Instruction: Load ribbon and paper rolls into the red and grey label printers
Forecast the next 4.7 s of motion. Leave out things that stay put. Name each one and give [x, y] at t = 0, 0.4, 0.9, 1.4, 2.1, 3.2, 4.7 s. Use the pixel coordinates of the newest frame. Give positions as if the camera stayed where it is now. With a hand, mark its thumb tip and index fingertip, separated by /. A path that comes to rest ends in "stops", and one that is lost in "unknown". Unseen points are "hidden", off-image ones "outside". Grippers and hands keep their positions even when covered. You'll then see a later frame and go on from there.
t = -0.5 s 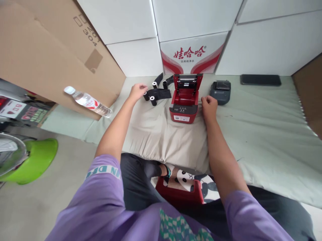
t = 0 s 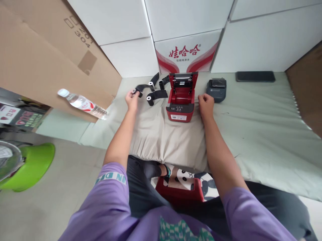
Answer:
black roll with white core: [136, 92] [136, 70] [179, 96] [181, 100] [180, 103] [179, 102] hidden
left hand: [137, 92]/[135, 89] [134, 71]/[139, 65] [181, 97]/[184, 91] [178, 101]/[186, 98] [185, 82]/[182, 97] [180, 98]/[182, 103] [174, 99]/[181, 86]
right hand: [198, 95]/[202, 102] [199, 97]/[202, 102] [199, 96]/[203, 102] [198, 94]/[203, 102] [198, 94]/[198, 86] [199, 91]/[197, 81] [189, 94]/[194, 83]

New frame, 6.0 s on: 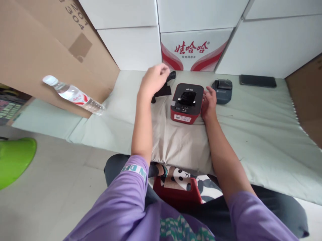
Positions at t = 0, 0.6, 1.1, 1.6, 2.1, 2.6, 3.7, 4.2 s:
red label printer: [187, 104] [187, 104] [188, 98] [188, 77] [190, 80] stops
grey label printer: [222, 92] [222, 92] [222, 92] [222, 92] [222, 92] [218, 93] [189, 111] [190, 111]
left hand: [168, 70]/[170, 73] [169, 95]/[178, 92] [175, 94]/[176, 85] [182, 77]/[179, 68] [183, 79]/[181, 70] [179, 80]/[172, 68] [167, 87]/[173, 87] [179, 103]/[183, 100]
right hand: [207, 92]/[205, 87] [204, 92]/[201, 95] [182, 111]/[194, 93] [186, 88]/[193, 75] [200, 78]/[210, 66] [207, 96]/[230, 80] [198, 105]/[207, 94] [201, 104]/[203, 98]

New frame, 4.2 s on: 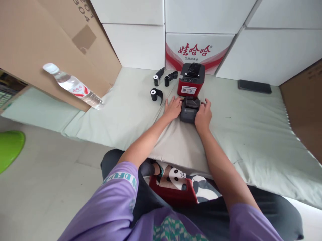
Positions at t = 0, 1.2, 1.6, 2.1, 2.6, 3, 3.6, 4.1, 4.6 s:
grey label printer: [190, 110] [190, 115] stops
black roll with white core: hidden hidden [190, 105] [190, 105] [188, 109] [189, 111] [195, 94] [188, 72] [181, 93]
left hand: [180, 102]/[184, 100] [182, 107]/[188, 101] [184, 98]/[181, 107] [184, 99]/[176, 108] [180, 94]/[178, 106] [179, 95]/[179, 105] [179, 96]/[180, 105] [179, 96]/[179, 105] [174, 89]/[180, 92]
right hand: [202, 104]/[203, 99] [208, 100]/[201, 102] [204, 99]/[197, 96] [196, 105]/[193, 105] [191, 107]/[189, 106] [187, 113]/[189, 108] [196, 99]/[192, 93] [187, 71]/[189, 68] [179, 95]/[178, 89]

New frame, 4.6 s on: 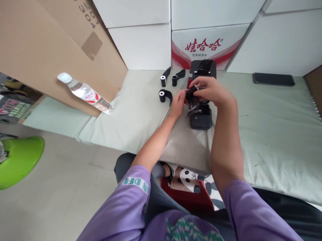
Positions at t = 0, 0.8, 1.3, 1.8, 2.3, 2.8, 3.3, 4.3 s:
black roll with white core: [162, 96] [162, 96] [162, 96] [162, 96] [162, 96] [162, 96] [175, 100] [203, 108]
black roll with white core: [192, 92] [187, 94] [182, 87] [159, 76] [161, 85] [163, 88] stops
left hand: [184, 88]/[190, 91] [188, 90]/[189, 89] [188, 82]/[183, 79] [161, 82]/[161, 74] [161, 89]/[163, 82] [154, 79]/[153, 79] unknown
right hand: [190, 95]/[190, 88] [187, 89]/[189, 89] [204, 64]/[205, 71] [223, 61]/[221, 66] [223, 69]/[224, 66] [229, 67]/[230, 65] [231, 64]/[233, 65] [235, 65]/[236, 64]

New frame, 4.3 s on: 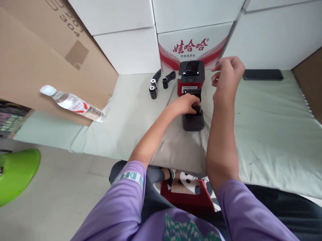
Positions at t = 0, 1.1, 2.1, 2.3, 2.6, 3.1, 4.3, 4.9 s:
grey label printer: [193, 118] [193, 118] [193, 118] [193, 118] [194, 118] [193, 117] [221, 91] [220, 90]
left hand: [193, 112]/[197, 109] [196, 107]/[195, 110] [186, 114]/[183, 114] [186, 113]/[184, 113] [188, 105]/[187, 107] [178, 90]/[179, 97] [176, 85]/[174, 82] [189, 92]/[184, 75]
right hand: [220, 65]/[220, 64] [200, 99]/[200, 91] [191, 108]/[193, 104] [191, 109]/[193, 104] [189, 107]/[194, 104] [190, 122]/[204, 107] [205, 85]/[217, 72] [189, 92]/[202, 79]

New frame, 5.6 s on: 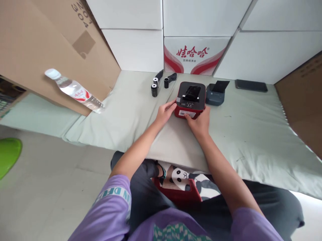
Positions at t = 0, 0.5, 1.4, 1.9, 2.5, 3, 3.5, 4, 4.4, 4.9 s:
black roll with white core: hidden hidden [191, 95] [191, 95] [191, 95] [191, 94] [146, 74] [137, 92] [149, 94] [157, 98]
left hand: [177, 103]/[178, 100] [178, 103]/[179, 99] [177, 97]/[176, 103] [174, 97]/[178, 102] [177, 86]/[178, 92] [184, 98]/[189, 97] [153, 74]/[148, 71] [141, 93]/[136, 94] [153, 96]/[151, 95] [153, 96]/[153, 86]
right hand: [185, 114]/[199, 105] [184, 113]/[202, 95] [184, 113]/[201, 95] [189, 111]/[200, 93] stops

